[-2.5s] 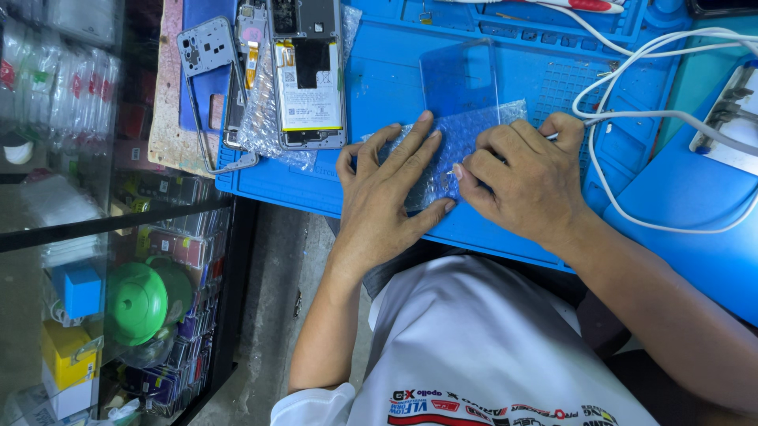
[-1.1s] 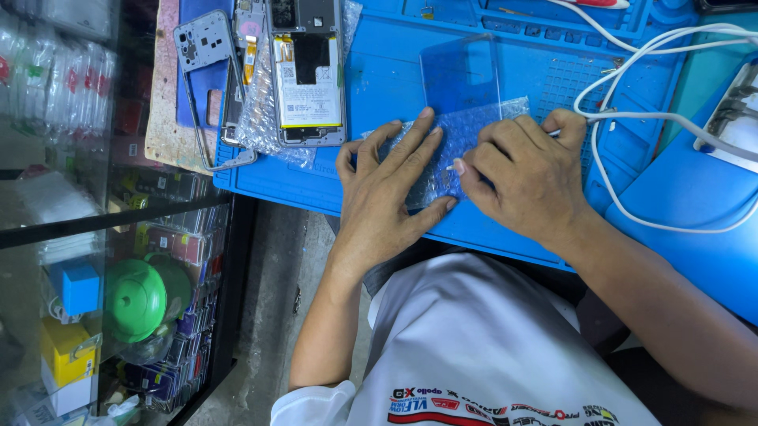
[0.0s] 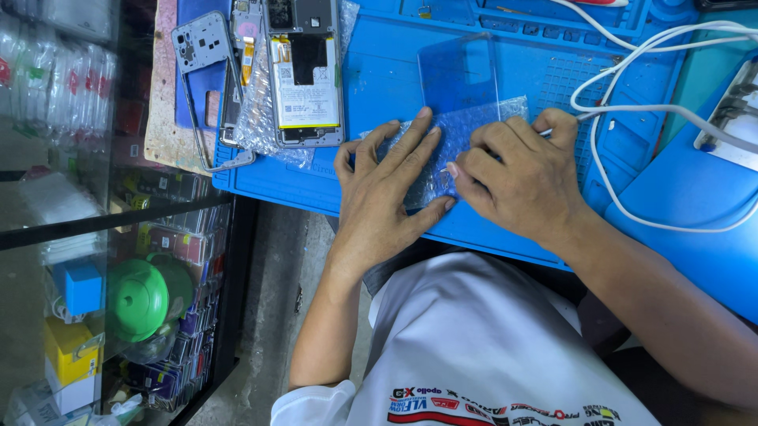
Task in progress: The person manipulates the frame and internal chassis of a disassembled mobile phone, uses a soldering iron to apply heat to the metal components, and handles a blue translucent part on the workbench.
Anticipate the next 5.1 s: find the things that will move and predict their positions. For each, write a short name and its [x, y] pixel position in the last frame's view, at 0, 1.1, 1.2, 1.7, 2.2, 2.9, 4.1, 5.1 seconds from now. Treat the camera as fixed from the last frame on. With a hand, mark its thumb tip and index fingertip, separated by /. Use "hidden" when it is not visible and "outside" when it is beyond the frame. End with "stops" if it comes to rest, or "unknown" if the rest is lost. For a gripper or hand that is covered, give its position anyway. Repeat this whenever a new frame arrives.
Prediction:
translucent blue phone back cover: [462, 114] [440, 120] stops
slim metal craft knife: [516, 141] [564, 202] [564, 200] [562, 199] [556, 196] [556, 197] [562, 189] [565, 191]
left hand: [452, 210]/[436, 135] [451, 185]/[438, 153] stops
right hand: [452, 170]/[470, 172] [503, 199]/[501, 179] [503, 200]/[498, 179] [498, 200]/[492, 179] [494, 197]/[487, 176] [493, 196]/[487, 177] [496, 199]/[492, 180] [495, 197]/[493, 181]

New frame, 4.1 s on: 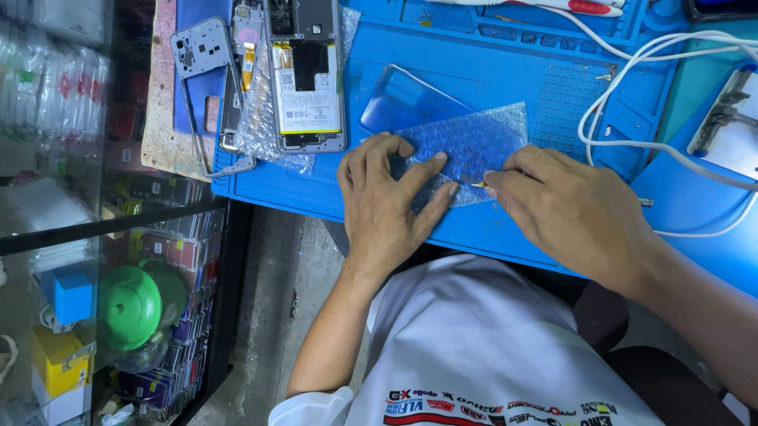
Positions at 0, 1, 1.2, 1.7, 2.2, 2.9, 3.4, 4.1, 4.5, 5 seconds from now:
translucent blue phone back cover: [441, 124] [441, 125] [442, 123] [439, 150] [427, 105] [447, 110] [448, 112] [407, 172] stops
slim metal craft knife: [560, 193] [563, 195] [556, 185] [557, 78] [536, 110] stops
left hand: [454, 192]/[440, 162] [455, 193]/[442, 161] [454, 192]/[445, 160] [438, 204]/[456, 162] [368, 108]/[383, 98] [400, 110]/[414, 97] [406, 108]/[416, 86] [293, 265]/[258, 262] [376, 274]/[324, 267] [373, 272]/[333, 257]
right hand: [496, 203]/[491, 184] [495, 202]/[493, 186] [505, 183]/[498, 165] [556, 98]/[546, 50] [532, 221]/[547, 176] [524, 219]/[524, 183] [531, 213]/[525, 185] [568, 201]/[567, 174] [584, 212]/[578, 183] [519, 242]/[516, 216]

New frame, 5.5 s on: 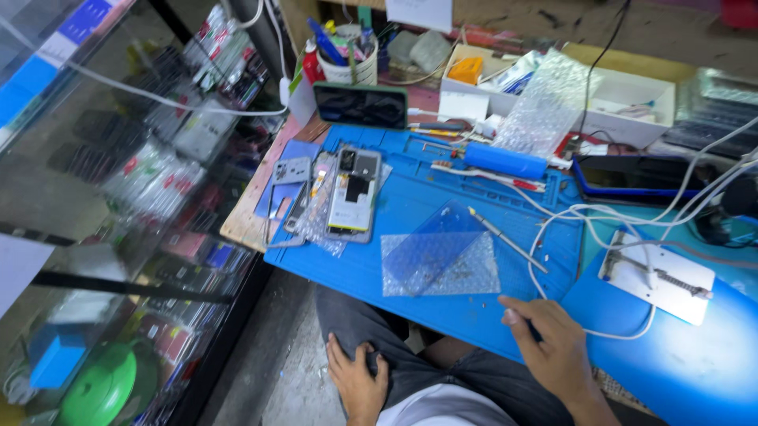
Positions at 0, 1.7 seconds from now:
left hand: [380, 359]/[368, 348] [387, 324]/[366, 305]
right hand: [510, 316]/[505, 301] [505, 322]/[513, 325]

